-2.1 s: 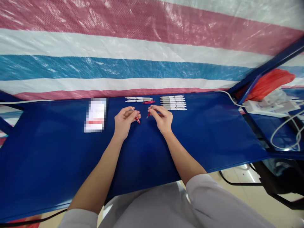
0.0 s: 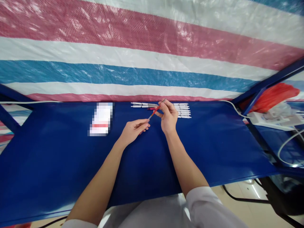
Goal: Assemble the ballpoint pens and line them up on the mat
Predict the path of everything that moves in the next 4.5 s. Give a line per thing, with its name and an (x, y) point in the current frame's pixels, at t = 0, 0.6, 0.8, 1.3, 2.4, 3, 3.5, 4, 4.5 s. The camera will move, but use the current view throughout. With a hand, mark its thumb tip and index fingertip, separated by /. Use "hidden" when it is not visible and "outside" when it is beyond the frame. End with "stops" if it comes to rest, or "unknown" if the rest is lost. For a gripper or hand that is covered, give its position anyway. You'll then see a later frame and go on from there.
red ink refill: (154, 113) (151, 115) (150, 117) (148, 119) (143, 113) stops
left hand: (148, 125)/(150, 120) (148, 124)/(150, 121) (149, 124)/(151, 123) (148, 125)/(150, 128) (142, 120)/(144, 119) stops
right hand: (161, 104)/(162, 101) (153, 110)/(154, 110) (152, 111)/(153, 111) (150, 114)/(152, 113) (155, 110)/(150, 108) (154, 107)/(150, 107) (154, 107)/(149, 106) (155, 107)/(149, 106) (156, 109)/(150, 108)

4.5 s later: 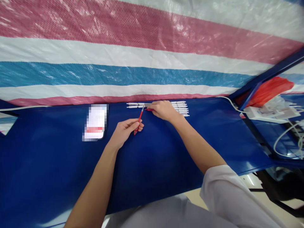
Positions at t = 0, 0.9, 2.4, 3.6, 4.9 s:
red pen front barrel: (136, 130) (137, 130) (139, 130) (140, 130) (145, 124)
red ink refill: (141, 115) (141, 115) (146, 120) (147, 121) hidden
red pen upper barrel with clicker: (150, 110) (150, 110) (159, 106) (156, 109) (152, 116)
left hand: (140, 122)/(142, 120) (141, 123)/(143, 121) (144, 127)/(145, 126) (145, 128)/(146, 126) (146, 125)/(148, 121)
right hand: (153, 109)/(147, 108) (153, 112)/(147, 110) (161, 103)/(162, 100) (155, 108)/(156, 104) (152, 115)/(156, 115)

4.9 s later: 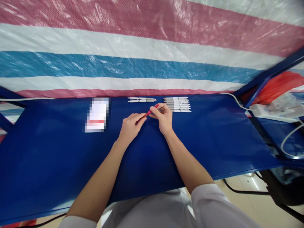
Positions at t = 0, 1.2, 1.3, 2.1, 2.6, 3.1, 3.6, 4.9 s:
red pen front barrel: (144, 117) (142, 124) (141, 125) (142, 129) (147, 120) (143, 127) (148, 120) (145, 127)
left hand: (146, 118)/(148, 114) (148, 118)/(150, 122) (148, 118)/(150, 122) (149, 121)/(151, 123) (151, 121)/(151, 118) (151, 120)/(152, 123) (151, 121)/(151, 118) (151, 120)/(153, 124)
right hand: (151, 107)/(156, 108) (155, 106)/(155, 104) (155, 107)/(155, 105) (157, 107)/(156, 104) stops

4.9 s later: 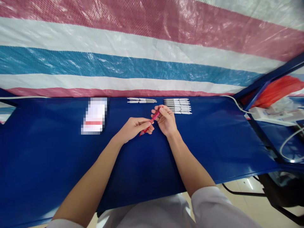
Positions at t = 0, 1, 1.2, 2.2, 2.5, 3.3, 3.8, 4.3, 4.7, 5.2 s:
red pen front barrel: (145, 130) (145, 131) (145, 130) (146, 128) (148, 120) (146, 128) (148, 119) (148, 116) (135, 102) (121, 106)
red pen upper barrel with clicker: (157, 114) (157, 116) (157, 116) (157, 115) (155, 114) (155, 115) (155, 113) (155, 111) (144, 115) (142, 109)
left hand: (152, 123)/(154, 126) (152, 124)/(154, 129) (153, 123)/(154, 125) (153, 123)/(153, 126) (151, 122)/(152, 120) (152, 125)/(155, 124) (150, 121)/(152, 119) (149, 119)/(150, 115) (144, 109)/(142, 108) (135, 104)/(134, 108)
right hand: (159, 108)/(159, 107) (160, 109)/(160, 109) (160, 109)/(161, 111) (158, 108)/(158, 108) (157, 107)/(158, 107) (157, 108)/(157, 108) (157, 106)/(158, 106) (157, 106)/(157, 104) (160, 104)/(157, 102) (147, 113)/(148, 107)

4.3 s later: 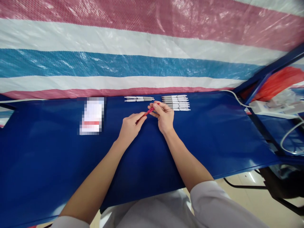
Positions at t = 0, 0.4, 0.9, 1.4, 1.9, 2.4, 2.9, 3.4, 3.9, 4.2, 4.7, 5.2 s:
red pen front barrel: (145, 115) (131, 101) (117, 106) (122, 112) (137, 107) (149, 112) (149, 108) stops
red pen upper barrel with clicker: (152, 109) (141, 114) (139, 107) (142, 109) (153, 100) (164, 107) stops
left hand: (146, 117)/(148, 114) (141, 108)/(139, 107) (131, 103)/(130, 107) (126, 107)/(129, 107) (130, 108)/(135, 106) (138, 120)/(140, 111) (141, 121)/(140, 110) stops
right hand: (154, 104)/(154, 102) (156, 102)/(154, 100) (144, 112)/(145, 105) (148, 109)/(148, 106) (160, 98)/(159, 97) (175, 101)/(172, 102) (175, 102)/(171, 109) stops

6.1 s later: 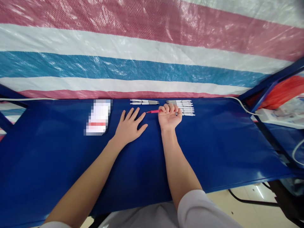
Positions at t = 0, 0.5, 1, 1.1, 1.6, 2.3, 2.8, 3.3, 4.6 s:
red pen front barrel: (153, 111) (153, 111) (154, 111) (155, 111) (153, 112) (148, 117) (143, 118) (147, 124) (172, 116)
right hand: (179, 107)/(176, 113) (179, 107)/(176, 113) (181, 107)/(177, 113) (183, 106)/(177, 112) (185, 106)/(176, 113) (181, 107)/(171, 117) (154, 122)/(146, 118) (155, 125)/(148, 125) (180, 117)/(174, 117)

